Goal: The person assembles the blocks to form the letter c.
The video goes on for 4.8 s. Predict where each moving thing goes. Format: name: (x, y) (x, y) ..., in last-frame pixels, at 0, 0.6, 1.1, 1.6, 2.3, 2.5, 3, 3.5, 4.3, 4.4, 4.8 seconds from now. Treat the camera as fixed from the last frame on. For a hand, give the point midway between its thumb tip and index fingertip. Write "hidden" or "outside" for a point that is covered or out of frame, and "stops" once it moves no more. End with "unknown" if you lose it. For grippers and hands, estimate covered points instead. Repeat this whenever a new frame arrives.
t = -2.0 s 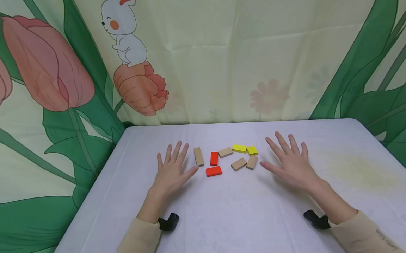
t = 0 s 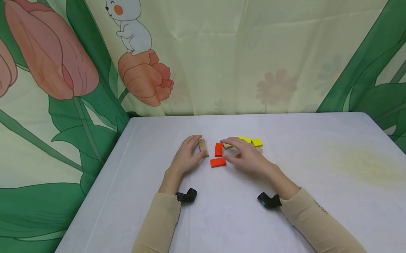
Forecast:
plain wooden block: (203, 146) (203, 147) (206, 149) (210, 150) (215, 151) stops
left hand: (206, 143) (205, 147) (207, 148) (212, 149) (218, 151) stops
right hand: (225, 150) (222, 162) (223, 166) (226, 167) (229, 171) (228, 172) (227, 172) (226, 172) (226, 171) (226, 170) (233, 158)

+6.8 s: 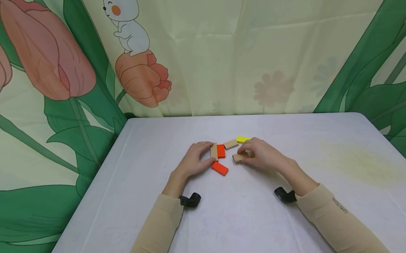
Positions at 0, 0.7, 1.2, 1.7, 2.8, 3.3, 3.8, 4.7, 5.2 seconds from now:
plain wooden block: (240, 157) (238, 169) (237, 173) stops
right hand: (243, 159) (240, 171) (239, 176) (238, 178) (237, 178) (238, 173) (242, 165) (253, 155) (257, 156)

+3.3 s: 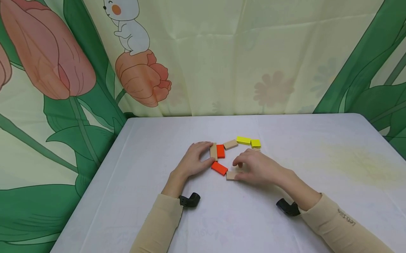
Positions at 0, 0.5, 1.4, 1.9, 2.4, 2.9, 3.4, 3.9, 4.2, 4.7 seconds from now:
plain wooden block: (256, 152) (256, 152) (256, 152) (255, 154) (255, 155) (253, 161) (251, 167) (250, 170) stops
right hand: (237, 174) (241, 165) (253, 156) (256, 156) (256, 157) (255, 163) (252, 169) (251, 172) stops

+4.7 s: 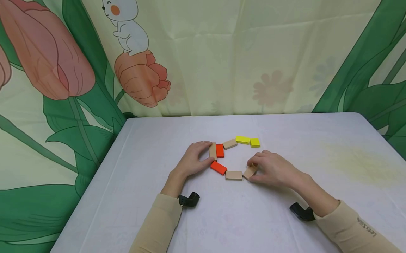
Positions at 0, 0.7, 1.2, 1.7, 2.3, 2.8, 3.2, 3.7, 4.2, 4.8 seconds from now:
right hand: (252, 174) (252, 174) (252, 174) (254, 166) (256, 153) (258, 147) stops

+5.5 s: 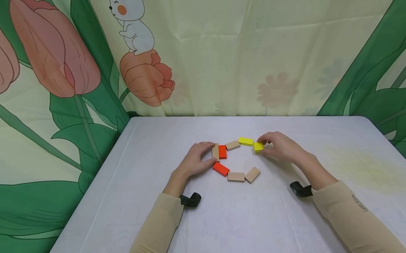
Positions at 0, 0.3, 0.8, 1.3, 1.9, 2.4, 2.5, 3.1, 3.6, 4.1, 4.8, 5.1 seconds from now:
short yellow block: (258, 148) (258, 150) (257, 155) (256, 160) stops
right hand: (262, 148) (261, 152) (261, 157) (261, 162) (261, 164) (261, 165) (261, 165) (262, 164) (262, 161) (260, 153) (247, 146) (241, 145)

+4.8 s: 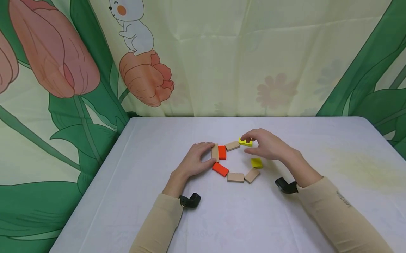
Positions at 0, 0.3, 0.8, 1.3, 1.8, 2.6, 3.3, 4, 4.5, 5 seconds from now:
red block: (222, 153) (222, 153) (222, 153) (222, 153) (222, 152) (223, 147) (221, 136) stops
right hand: (246, 147) (240, 145) (231, 145) (225, 149) (223, 153) (224, 150) (223, 138) stops

